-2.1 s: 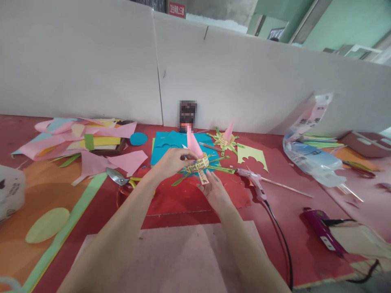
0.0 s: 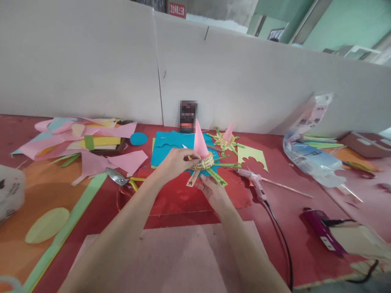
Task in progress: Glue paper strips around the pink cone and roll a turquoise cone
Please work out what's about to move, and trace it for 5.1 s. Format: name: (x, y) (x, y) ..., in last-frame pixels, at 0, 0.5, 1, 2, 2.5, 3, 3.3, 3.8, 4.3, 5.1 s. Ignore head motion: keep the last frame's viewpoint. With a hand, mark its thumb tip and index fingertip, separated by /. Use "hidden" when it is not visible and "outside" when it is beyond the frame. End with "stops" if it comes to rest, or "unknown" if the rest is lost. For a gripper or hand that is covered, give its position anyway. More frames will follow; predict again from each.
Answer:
right hand: (203, 177)/(204, 169) (212, 174)/(211, 171) unknown

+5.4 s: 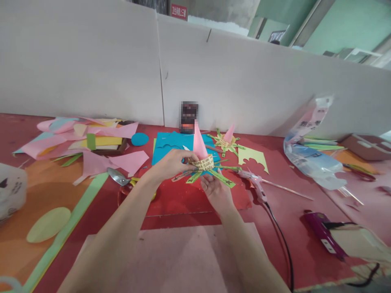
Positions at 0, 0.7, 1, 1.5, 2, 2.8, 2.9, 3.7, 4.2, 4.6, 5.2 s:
pink paper cone hat with yellow band and green strips: (202, 160) (203, 159) (205, 158) (200, 158) (200, 159) (206, 161) (206, 161) (197, 165) (192, 158) (194, 159) (182, 147)
left hand: (197, 168)/(198, 167) (197, 168)/(198, 167) (197, 161)/(200, 157) (200, 156)/(200, 156) (200, 161)/(199, 164) (198, 163)/(197, 164) (196, 161)/(196, 161) (198, 157)/(196, 155) (195, 150)/(191, 146) (196, 151)/(192, 148) (184, 142)/(177, 140)
right hand: (215, 171)/(212, 170) (217, 170)/(213, 170) (219, 171)/(215, 169) (208, 175)/(209, 175) (205, 177)/(205, 173) (213, 177)/(214, 176) (213, 177)/(212, 173) (206, 183)/(208, 180) (204, 177)/(199, 176) (201, 177)/(198, 186) (210, 175)/(206, 184)

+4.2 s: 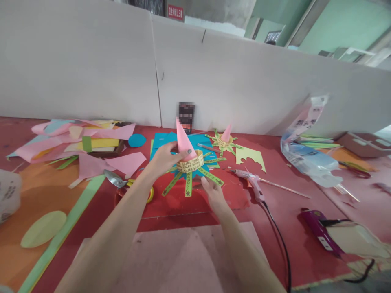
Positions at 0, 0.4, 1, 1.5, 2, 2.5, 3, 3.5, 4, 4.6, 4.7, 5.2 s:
pink paper cone hat with yellow band and green strips: (189, 159) (190, 160) (179, 148) (181, 150) (180, 145) (189, 151) (189, 150) (195, 157) (196, 159) (191, 154) stops
left hand: (191, 151)/(188, 147) (192, 152)/(188, 149) (180, 143)/(173, 141) (180, 144)/(177, 141) (177, 136)/(176, 139) (186, 143)/(188, 143) (181, 143)/(189, 145) (192, 147)/(196, 150) (194, 150)/(197, 151) (187, 146)/(191, 148) stops
right hand: (201, 178)/(195, 176) (198, 178)/(195, 186) (206, 175)/(203, 185) (208, 173)/(205, 183) (202, 174)/(202, 185) (201, 177)/(203, 173) (208, 174)/(214, 166) (208, 175)/(210, 171) (212, 173)/(210, 174) (222, 171)/(219, 171) (223, 171)/(220, 171) (224, 171)/(222, 173)

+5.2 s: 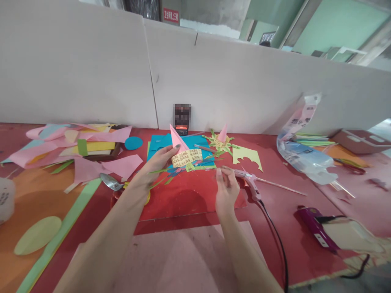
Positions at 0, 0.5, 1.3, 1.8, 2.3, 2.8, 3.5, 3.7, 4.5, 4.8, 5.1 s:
pink paper cone hat with yellow band and green strips: (185, 154) (185, 156) (185, 158) (188, 161) (186, 157) (186, 155) (188, 159) (188, 158) (183, 153) (182, 154) (185, 160)
left hand: (180, 148)/(185, 151) (182, 148)/(183, 147) (184, 150)/(184, 148) (188, 153)/(187, 150) (183, 149)/(184, 147) (182, 149)/(186, 149) (185, 151)/(184, 150) (186, 151)/(189, 151) (175, 147)/(183, 149) (176, 147)/(186, 149) (179, 152)/(187, 151)
right hand: (219, 172)/(218, 173) (229, 174)/(228, 177) (214, 171)/(217, 187) (209, 171)/(213, 187) (213, 172)/(208, 185) (217, 171)/(215, 170) (214, 175)/(213, 173) (214, 173)/(214, 172) (216, 175)/(217, 178) (204, 175)/(206, 178) (201, 177)/(202, 180)

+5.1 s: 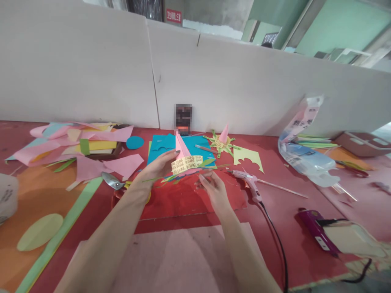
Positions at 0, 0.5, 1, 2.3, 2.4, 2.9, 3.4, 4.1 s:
pink paper cone hat with yellow band and green strips: (186, 160) (184, 159) (181, 156) (188, 162) (188, 162) (184, 158) (180, 152) (179, 153)
left hand: (180, 152)/(188, 151) (179, 152)/(185, 153) (174, 148)/(182, 149) (181, 155)/(187, 151) (182, 155)/(187, 152) (178, 152)/(183, 150) (174, 145)/(178, 139) (176, 146)/(177, 142)
right hand: (201, 177)/(203, 181) (213, 172)/(213, 174) (227, 172)/(229, 174) (210, 172)/(208, 172) (211, 172)/(209, 172) (218, 171)/(216, 171) (225, 171)/(224, 170) (229, 171)/(229, 177)

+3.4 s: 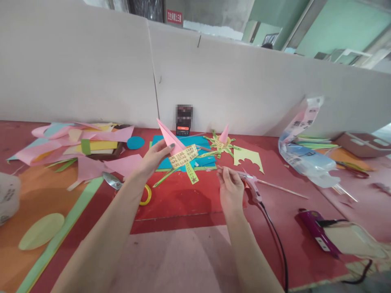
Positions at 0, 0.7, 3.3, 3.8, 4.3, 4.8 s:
left hand: (175, 145)/(178, 140) (177, 146)/(178, 142) (178, 143)/(177, 149) (181, 149)/(176, 149) (174, 149)/(166, 146) (179, 160)/(172, 150)
right hand: (226, 171)/(225, 170) (229, 171)/(229, 177) (191, 177)/(187, 179) (195, 175)/(191, 178) (201, 176)/(198, 175) (234, 169)/(231, 170)

